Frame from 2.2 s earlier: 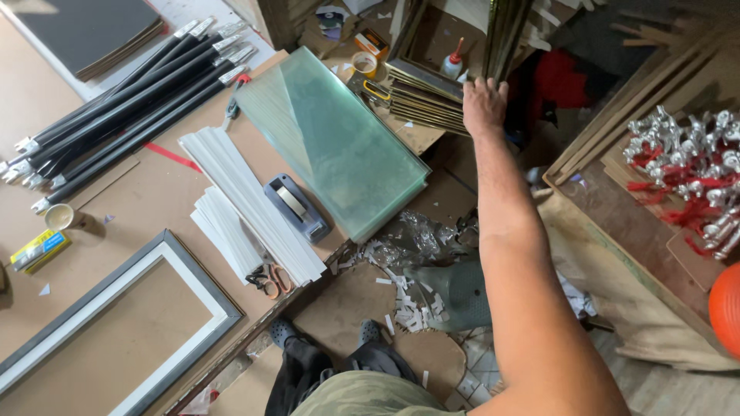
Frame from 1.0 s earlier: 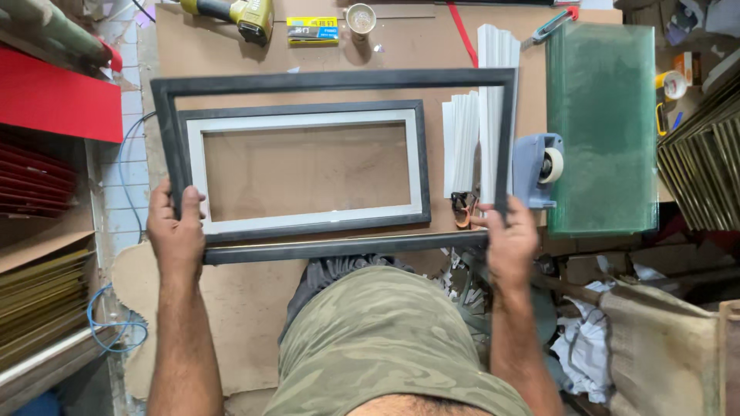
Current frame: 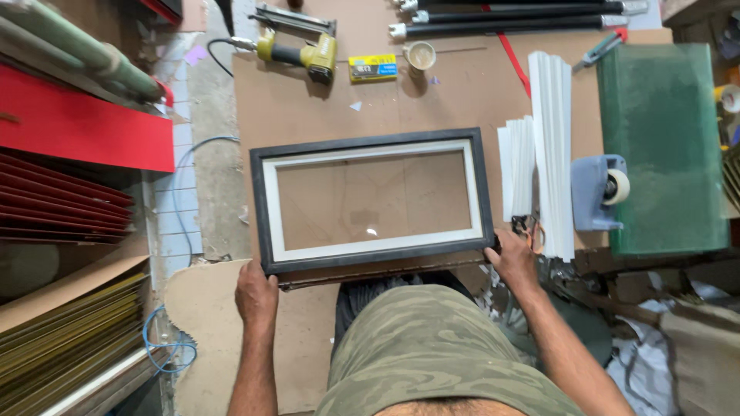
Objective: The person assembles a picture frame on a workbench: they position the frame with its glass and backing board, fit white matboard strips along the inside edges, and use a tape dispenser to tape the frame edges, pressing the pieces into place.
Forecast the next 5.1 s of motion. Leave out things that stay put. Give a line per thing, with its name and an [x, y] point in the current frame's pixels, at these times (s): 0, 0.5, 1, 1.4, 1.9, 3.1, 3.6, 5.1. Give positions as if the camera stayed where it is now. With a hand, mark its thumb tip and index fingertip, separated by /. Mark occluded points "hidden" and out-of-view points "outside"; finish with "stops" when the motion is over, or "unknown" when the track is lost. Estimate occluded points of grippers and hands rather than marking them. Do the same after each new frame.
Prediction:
clear glass pane: [664, 148] [664, 148] [664, 148] [660, 155] [727, 151] [367, 198] [366, 201] [373, 197]
left hand: [271, 277]/[260, 264] [265, 274]/[257, 260] [362, 275]/[339, 273] [424, 288]/[398, 278] [459, 274]/[454, 267] [276, 232]/[261, 215] [283, 235]/[265, 212] [273, 243]/[250, 228]
right hand: [486, 249]/[492, 232] [484, 247]/[491, 232] [674, 265]/[686, 276] [679, 249]/[664, 250] outside [479, 210]/[483, 191] [480, 207]/[481, 185] [478, 231]/[489, 215]

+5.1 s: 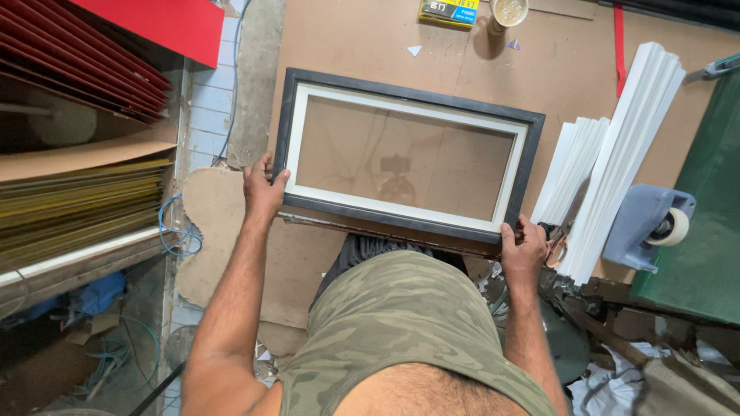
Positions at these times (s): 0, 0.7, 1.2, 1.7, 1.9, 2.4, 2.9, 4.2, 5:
long white matboard strip: hidden hidden [616, 163] [493, 136] [393, 198] [394, 206] [378, 211] [400, 210] [400, 210]
long white matboard strip: hidden hidden hidden hidden hidden hidden hidden [428, 156] [410, 106]
left hand: [290, 172]/[272, 149] [325, 113]/[316, 88] [293, 148]/[273, 130] [446, 231]/[465, 193] [412, 218]/[411, 204] [308, 188]/[305, 182] [296, 207]/[288, 201] [369, 156]/[367, 145] [297, 60]/[284, 63]
right hand: [503, 224]/[520, 211] [499, 231]/[515, 219] [593, 277]/[601, 279] [499, 252]/[507, 252] [527, 240]/[522, 239] [503, 230]/[502, 222] [528, 244]/[542, 238] [575, 195]/[584, 189] [555, 117]/[556, 138]

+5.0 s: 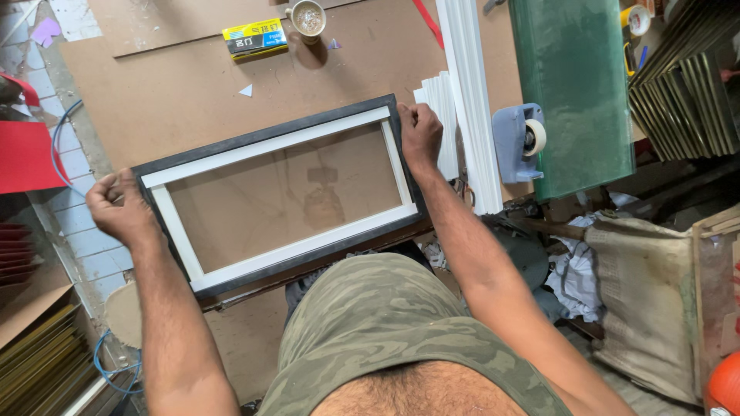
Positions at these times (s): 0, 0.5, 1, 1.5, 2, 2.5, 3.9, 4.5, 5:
short white matboard strip: hidden hidden hidden hidden [449, 148] [398, 161] stops
short white matboard strip: hidden hidden hidden hidden [431, 147] [364, 169] [306, 180] stops
left hand: [122, 160]/[109, 170] [148, 214]/[144, 216] [169, 212]/[166, 213] [199, 199]/[194, 202] [309, 183]/[304, 180] [384, 178]/[376, 162] [390, 190]/[391, 166] [390, 193]/[390, 166] [391, 214]/[389, 167]
right hand: [394, 97]/[406, 113] [433, 161]/[453, 153] [432, 161]/[443, 160] [434, 166]/[445, 163] [441, 181]/[451, 162] [403, 191]/[405, 191] [535, 167]/[529, 173] [533, 180]/[529, 181] [525, 182]/[528, 183]

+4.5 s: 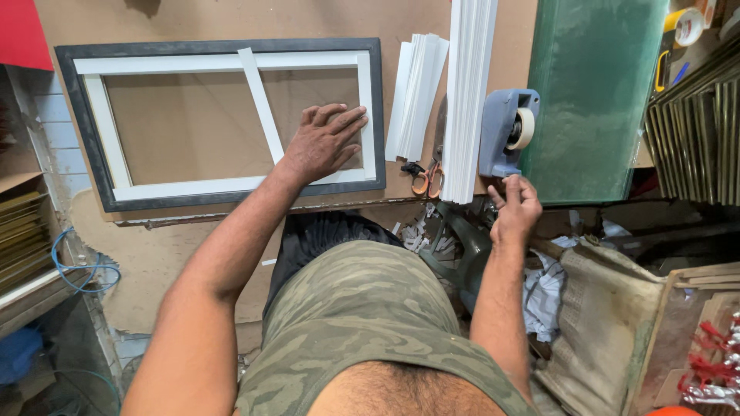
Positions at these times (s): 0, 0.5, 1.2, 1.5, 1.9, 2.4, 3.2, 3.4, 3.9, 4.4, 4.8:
left hand: [356, 150]/[363, 120] [353, 174]/[362, 121] [350, 174]/[362, 120] [349, 175]/[362, 122] [349, 174]/[361, 119] [359, 145]/[366, 116] [364, 123]/[362, 113] [364, 126]/[359, 82] [366, 131]/[360, 78] [365, 130]/[359, 78] [366, 128]/[345, 59]
right hand: [517, 177]/[513, 177] [507, 176]/[511, 179] [358, 173]/[362, 151] [359, 176]/[380, 152] [398, 155]/[423, 145] [517, 156]/[509, 163] [500, 184]/[506, 188] [469, 162]/[466, 166] [358, 53]/[360, 18] [347, 58]/[346, 24] [367, 56]/[359, 42]

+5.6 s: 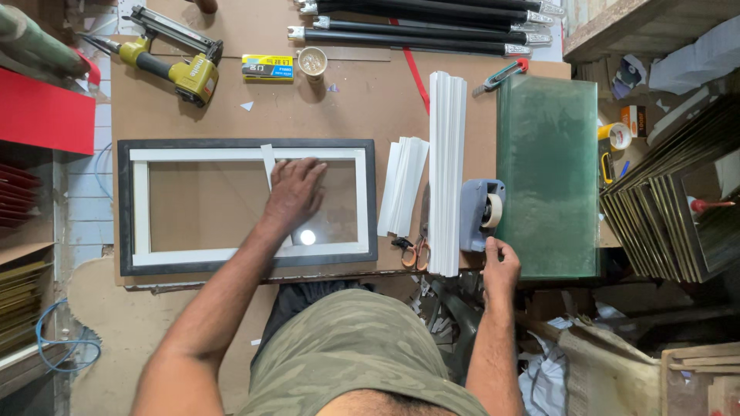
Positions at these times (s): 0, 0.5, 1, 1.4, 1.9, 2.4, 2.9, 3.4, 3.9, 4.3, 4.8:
short white matboard strip: [275, 191] [257, 204] [255, 203] [250, 195] [151, 212] [147, 206] [143, 205] stops
left hand: [319, 194]/[321, 167] [241, 206]/[248, 197] [244, 201]/[249, 198] [245, 202]/[245, 205] [139, 223]/[148, 222] [116, 239]/[121, 234] [143, 244]/[134, 212] [152, 250]/[149, 217] [158, 254]/[156, 218] [156, 248]/[155, 216] [155, 252]/[148, 217]
right hand: [489, 239]/[488, 243] [485, 251]/[481, 252] [483, 254]/[487, 256] [356, 254]/[372, 235] [155, 214]/[174, 193] [152, 209]/[171, 185] [155, 209]/[172, 183] [167, 243]/[173, 240] [141, 258]/[147, 236] [160, 255]/[169, 240] [144, 268]/[163, 248]

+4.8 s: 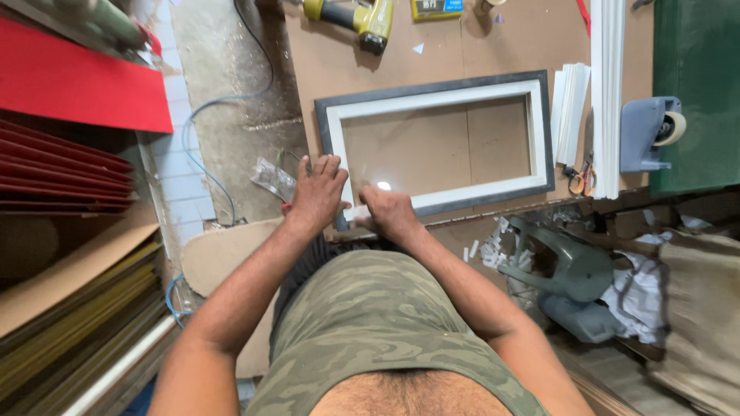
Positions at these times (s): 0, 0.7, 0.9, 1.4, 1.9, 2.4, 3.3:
left hand: [349, 208]/[341, 174] [357, 232]/[316, 196] [343, 230]/[302, 194] [349, 227]/[303, 207] [334, 209]/[307, 187] [344, 150]/[330, 130] [369, 151]/[332, 130]
right hand: [352, 222]/[368, 202] [676, 170]/[696, 173] [655, 164]/[654, 163] [649, 155]/[639, 160] [635, 173]/[633, 175] [616, 175]/[627, 177] [323, 115]/[312, 93]

